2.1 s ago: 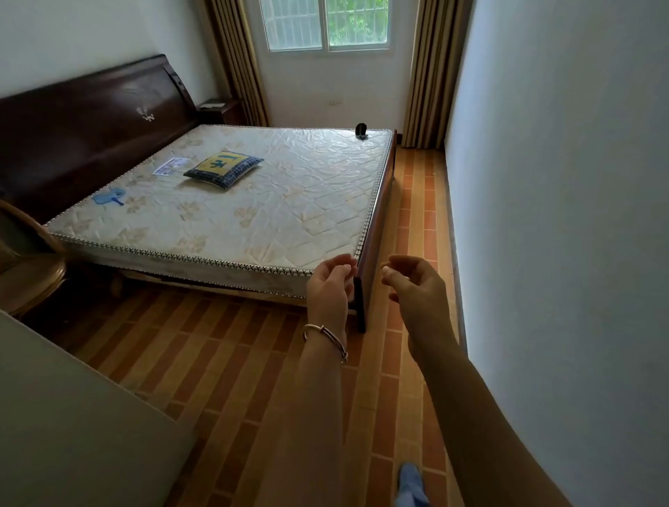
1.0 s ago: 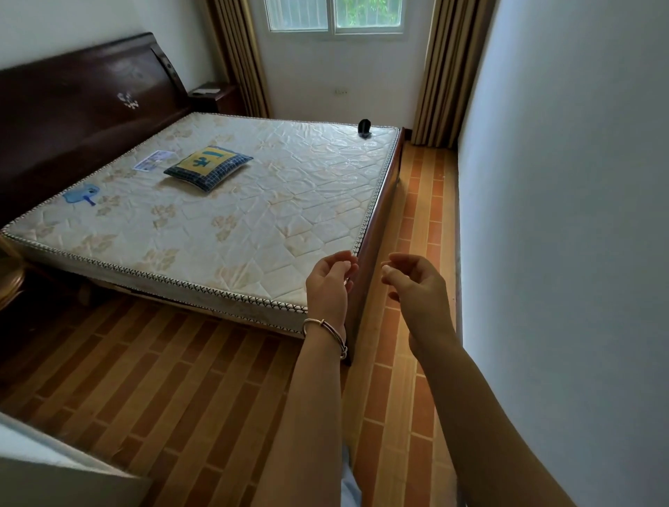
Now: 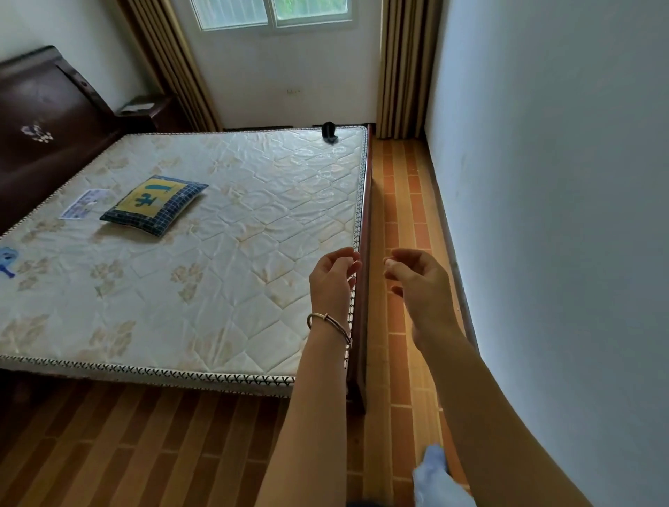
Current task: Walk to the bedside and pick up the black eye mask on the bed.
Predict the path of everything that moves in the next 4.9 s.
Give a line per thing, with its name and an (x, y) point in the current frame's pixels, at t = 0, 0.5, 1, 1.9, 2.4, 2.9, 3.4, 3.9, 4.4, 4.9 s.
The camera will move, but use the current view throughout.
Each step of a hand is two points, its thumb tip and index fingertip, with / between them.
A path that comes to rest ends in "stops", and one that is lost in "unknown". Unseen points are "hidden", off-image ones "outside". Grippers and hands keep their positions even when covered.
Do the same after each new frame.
left hand: (349, 260)/(357, 249) (380, 191)/(387, 181) (416, 152)/(423, 142) (396, 109)/(401, 100) (383, 104)/(387, 98) (388, 84)/(392, 77) (400, 74)/(403, 68) (397, 66)/(401, 60) (382, 55)/(385, 50) (379, 54)/(382, 48)
right hand: (391, 253)/(391, 247) (413, 181)/(414, 176) (447, 143)/(446, 140) (418, 98)/(418, 96) (401, 95)/(401, 93) (403, 74)/(403, 74) (414, 64)/(415, 61) (411, 59)/(411, 57) (394, 49)/(395, 46) (391, 46)/(391, 44)

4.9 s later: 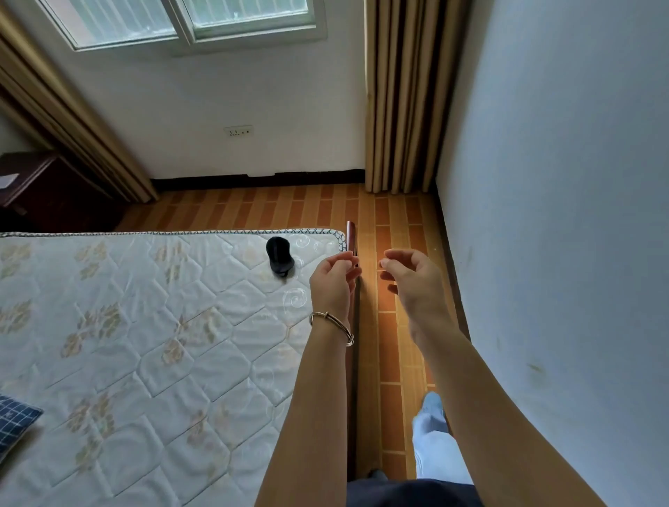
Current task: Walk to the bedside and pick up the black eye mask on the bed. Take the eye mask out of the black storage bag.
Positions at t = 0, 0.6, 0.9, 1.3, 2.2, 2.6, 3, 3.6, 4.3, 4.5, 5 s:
left hand: (347, 264)/(356, 253) (376, 180)/(383, 167) (384, 158)/(389, 147) (356, 142)/(360, 132) (287, 118)/(289, 109) (267, 115)/(267, 105) (258, 131)/(256, 122) (258, 183)/(253, 181) (277, 246)/(270, 253) (281, 252)/(273, 267) (280, 249)/(267, 256)
right hand: (386, 253)/(386, 249) (402, 163)/(401, 158) (408, 143)/(407, 138) (378, 129)/(376, 125) (299, 105)/(297, 107) (275, 101)/(271, 102) (263, 125)/(259, 126) (265, 177)/(260, 176) (277, 231)/(268, 227) (278, 237)/(269, 234) (272, 231)/(271, 235)

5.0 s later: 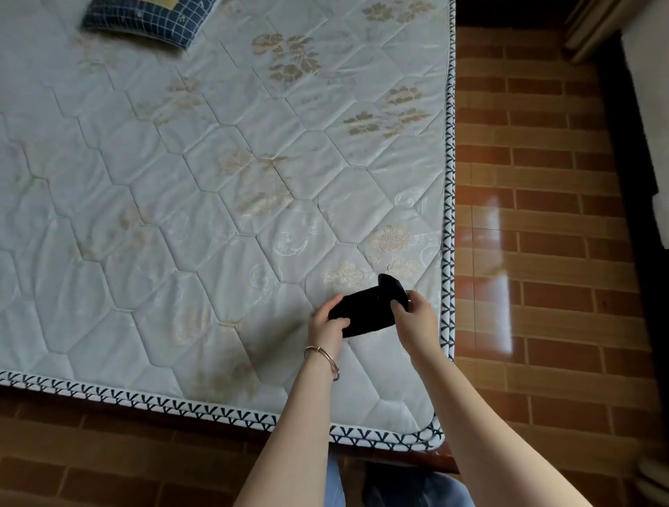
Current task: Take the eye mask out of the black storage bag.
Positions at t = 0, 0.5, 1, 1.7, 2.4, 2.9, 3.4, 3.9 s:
black and blue eye mask: (369, 308) (375, 303) (355, 326) (368, 302) (335, 300) (340, 316) (290, 240) (371, 212)
left hand: (349, 323)/(343, 292) (362, 298)/(358, 279) (318, 262)/(314, 296) (309, 251)/(354, 269) (290, 227)/(347, 257) (322, 291)/(332, 276) (264, 232)/(261, 204) (345, 283)/(335, 267)
right hand: (396, 302)/(391, 299) (399, 285)/(393, 265) (398, 280)/(378, 244) (393, 254)/(372, 223) (377, 333)/(358, 323) (366, 297)/(328, 238) (374, 308)/(376, 285) (415, 171)/(405, 155)

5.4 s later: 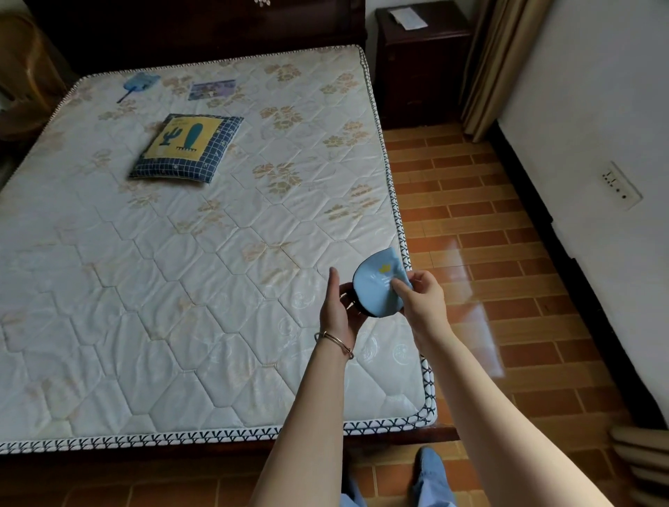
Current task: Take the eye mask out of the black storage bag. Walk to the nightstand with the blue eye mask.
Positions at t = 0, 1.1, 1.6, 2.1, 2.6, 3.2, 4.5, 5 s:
black and blue eye mask: (378, 282) (586, 275) (634, 241) (611, 178) (595, 132) (594, 72) outside outside
left hand: (344, 271)/(365, 285) (572, 277)/(555, 263) (616, 239)/(596, 230) (592, 177)/(583, 171) (580, 132)/(568, 129) (583, 71)/(568, 71) outside/(486, 6) outside/(470, 1)
right hand: (392, 282)/(400, 280) (611, 277)/(606, 267) (659, 238)/(664, 232) (626, 175)/(637, 171) (613, 126)/(616, 124) (609, 63)/(610, 65) outside outside

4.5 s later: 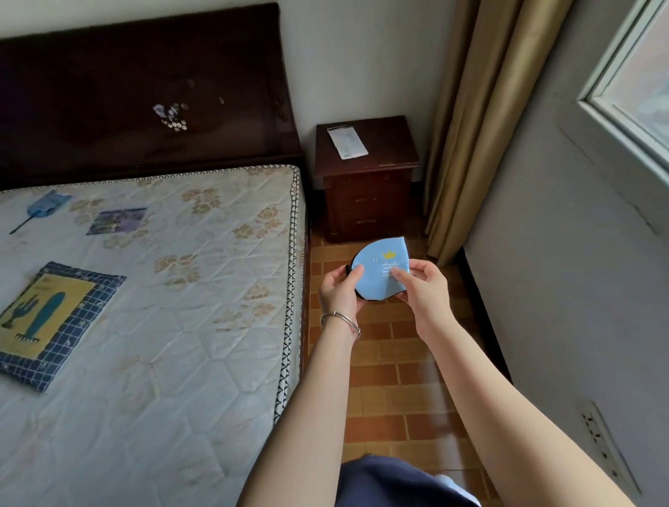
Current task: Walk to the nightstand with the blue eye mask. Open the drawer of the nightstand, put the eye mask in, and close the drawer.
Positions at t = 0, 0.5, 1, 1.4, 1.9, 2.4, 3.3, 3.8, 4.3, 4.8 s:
black and blue eye mask: (379, 269) (373, 221) (379, 171) (370, 154) (354, 135) (357, 141) (367, 198) (367, 220) (366, 225) (367, 226)
left hand: (363, 269)/(351, 267) (358, 221)/(350, 223) (367, 171)/(360, 174) (360, 153)/(354, 156) (343, 132)/(340, 134) (347, 138)/(344, 141) (360, 195)/(357, 194) (360, 217)/(358, 217) (361, 225)/(359, 224) (361, 225)/(360, 222)
right hand: (393, 263)/(402, 260) (383, 214)/(390, 211) (387, 164)/(393, 163) (378, 146)/(384, 144) (359, 129)/(366, 130) (362, 136)/(367, 135) (371, 196)/(372, 195) (368, 220)/(369, 218) (368, 225)/(367, 222) (368, 227)/(367, 222)

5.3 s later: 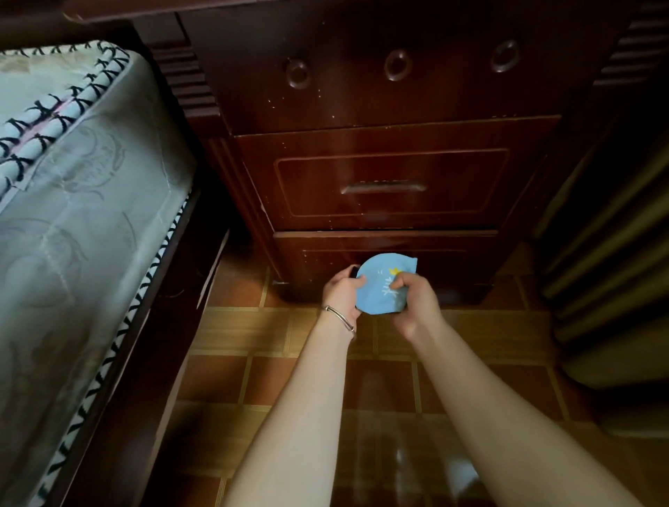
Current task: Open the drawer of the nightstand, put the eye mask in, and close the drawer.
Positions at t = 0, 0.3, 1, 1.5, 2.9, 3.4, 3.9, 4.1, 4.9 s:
black and blue eye mask: (385, 283) (387, 318) (395, 394) (395, 398) (386, 259) (390, 263) (391, 303) stops
dark red wooden drawer: (383, 258) (384, 286) (388, 335) (384, 336) (384, 336) (384, 336) (384, 336) (384, 336) (386, 307)
left hand: (367, 281)/(359, 267) (367, 308)/(362, 291) (373, 364)/(360, 338) (369, 345)/(361, 333) (368, 271)/(348, 262) (382, 264)/(360, 257) (388, 299)/(385, 313) (377, 321)/(380, 337) (379, 288)/(376, 302)
right hand: (387, 287)/(384, 269) (389, 316)/(388, 294) (395, 376)/(389, 353) (403, 353)/(413, 338) (394, 263)/(407, 258) (391, 272)/(406, 260) (414, 308)/(416, 302) (413, 334)/(417, 330) (393, 293)/(406, 305)

